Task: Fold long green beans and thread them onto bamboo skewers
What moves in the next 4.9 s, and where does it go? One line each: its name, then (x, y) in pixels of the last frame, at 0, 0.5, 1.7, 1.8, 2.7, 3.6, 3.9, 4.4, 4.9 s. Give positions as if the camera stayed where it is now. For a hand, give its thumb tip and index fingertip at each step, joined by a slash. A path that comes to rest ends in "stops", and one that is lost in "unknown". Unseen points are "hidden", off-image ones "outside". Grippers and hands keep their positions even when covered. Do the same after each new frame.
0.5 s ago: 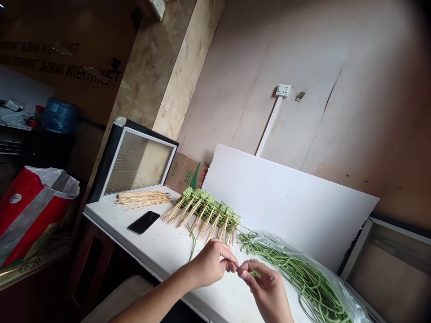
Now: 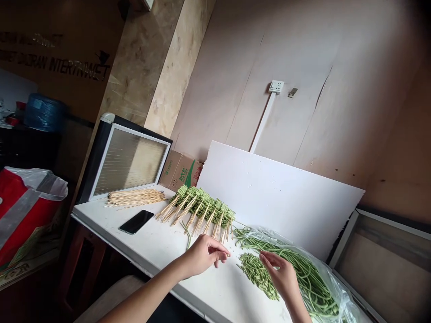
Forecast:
long green bean: (189, 240) (191, 242) (193, 245) (194, 244) (192, 250) (195, 244) (193, 243) (196, 242) (196, 244)
left hand: (231, 254)/(231, 258) (225, 250)/(230, 252) (232, 267)/(231, 267) (233, 267)/(233, 268) (232, 268)/(233, 268) (226, 259)/(230, 258) (227, 262)/(229, 255) (228, 264)/(226, 266) (227, 272)/(227, 281)
right hand: (259, 254)/(259, 254) (268, 269)/(266, 271) (240, 262)/(238, 257) (238, 263)/(237, 260) (236, 266)/(234, 269) (234, 275)/(234, 278) (235, 267)/(232, 270) (236, 261)/(233, 261) (228, 270)/(227, 272)

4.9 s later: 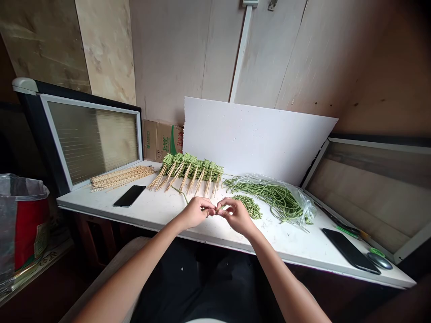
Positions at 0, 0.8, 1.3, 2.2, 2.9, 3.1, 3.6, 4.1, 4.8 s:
long green bean: (185, 198) (184, 199) (185, 199) (185, 202) (182, 201) (182, 202) (184, 204) (181, 205) (181, 206)
left hand: (216, 211)/(217, 216) (215, 206)/(218, 203) (216, 208)/(217, 203) (212, 214)/(213, 222) (213, 208)/(213, 211) (213, 208)/(214, 211) (213, 210)/(218, 200) (213, 207)/(215, 210) (209, 213)/(214, 218)
right hand: (216, 209)/(216, 211) (226, 205)/(227, 214) (220, 204)/(218, 205) (217, 211)/(216, 215) (225, 209)/(226, 213) (225, 212)/(228, 217) (217, 209)/(215, 208) (215, 211)/(216, 208) (218, 210)/(216, 214)

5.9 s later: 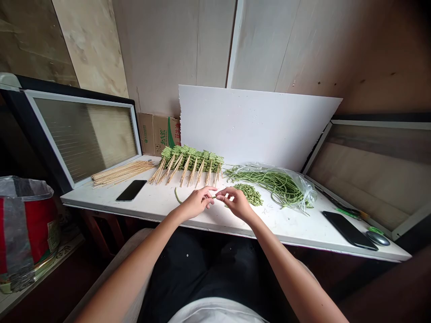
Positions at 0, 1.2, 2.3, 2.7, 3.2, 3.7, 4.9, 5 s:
long green bean: (180, 200) (205, 199) (209, 198) (207, 200) (208, 203) (203, 200) (211, 199) (211, 200)
left hand: (212, 199)/(218, 191) (212, 201)/(215, 205) (215, 204)/(215, 198) (215, 202)/(215, 203) (212, 204)/(214, 211) (213, 201)/(215, 202) (211, 202)/(214, 194) (210, 202)/(213, 198)
right hand: (217, 195)/(217, 197) (220, 200)/(219, 200) (219, 196)/(218, 199) (215, 201)/(216, 200) (215, 205)/(216, 206) (226, 197)/(227, 198) (220, 197)/(218, 198) (221, 196)/(219, 197)

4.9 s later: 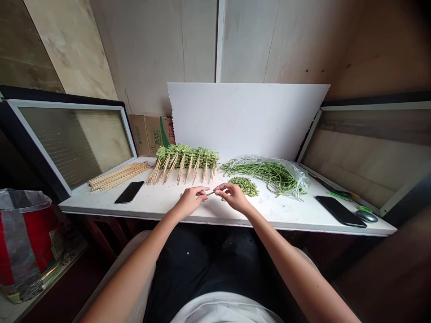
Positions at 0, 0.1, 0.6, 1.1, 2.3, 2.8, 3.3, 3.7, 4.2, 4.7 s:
long green bean: (207, 194) (207, 194) (205, 197) (179, 191) (194, 196) (203, 196) (206, 192) (204, 196) stops
left hand: (207, 196)/(210, 189) (206, 196)/(209, 193) (209, 197)/(211, 199) (206, 195)/(209, 198) (204, 195)/(206, 196) (208, 199)/(209, 195) (208, 195)/(208, 192) (208, 196)/(210, 198) (207, 203)/(210, 207) (208, 199)/(213, 200)
right hand: (215, 191)/(214, 192) (216, 190)/(215, 191) (209, 198)/(211, 197) (210, 196)/(213, 196) (224, 196)/(225, 197) (214, 196)/(212, 195) (217, 189)/(217, 189) (210, 197)/(211, 196) (212, 200)/(213, 202) (222, 195)/(224, 197)

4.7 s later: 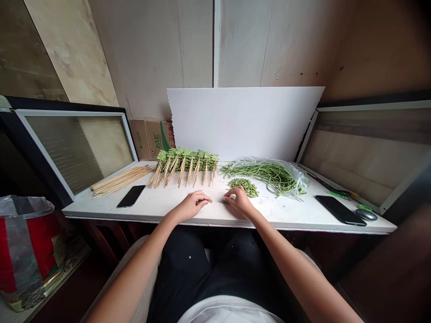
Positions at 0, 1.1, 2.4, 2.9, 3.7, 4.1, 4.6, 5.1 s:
left hand: (209, 201)/(213, 202) (208, 197)/(209, 197) (207, 192)/(207, 202) (208, 197)/(213, 198) stops
right hand: (222, 197)/(225, 198) (211, 195)/(211, 196) (222, 188)/(224, 192) (225, 196)/(226, 198) (215, 196)/(216, 195) (212, 196)/(213, 196) (214, 198)/(214, 202) (223, 197)/(226, 199)

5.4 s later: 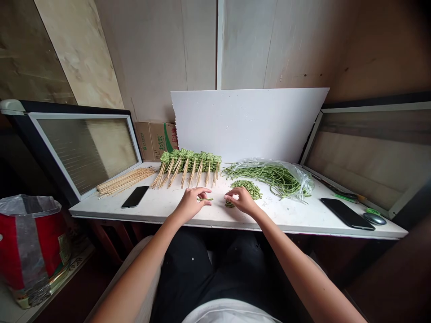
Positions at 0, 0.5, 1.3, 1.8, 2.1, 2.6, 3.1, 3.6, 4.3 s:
long green bean: (201, 197) (206, 196) (209, 192) (211, 192) (212, 193) (212, 199) (210, 201) (204, 195) (217, 191)
left hand: (211, 202)/(212, 193) (214, 201)/(213, 190) (215, 194)/(212, 194) (213, 193)/(213, 192) (215, 195)/(214, 194) (215, 198)/(214, 204) (214, 197)/(212, 203) (207, 187)/(208, 193) (213, 195)/(212, 191)
right hand: (224, 196)/(225, 198) (216, 199)/(216, 202) (213, 201)/(212, 190) (216, 194)/(214, 193) (215, 195)/(215, 195) (213, 199)/(214, 201) (215, 204)/(216, 204) (214, 196)/(212, 195) (221, 194)/(220, 196)

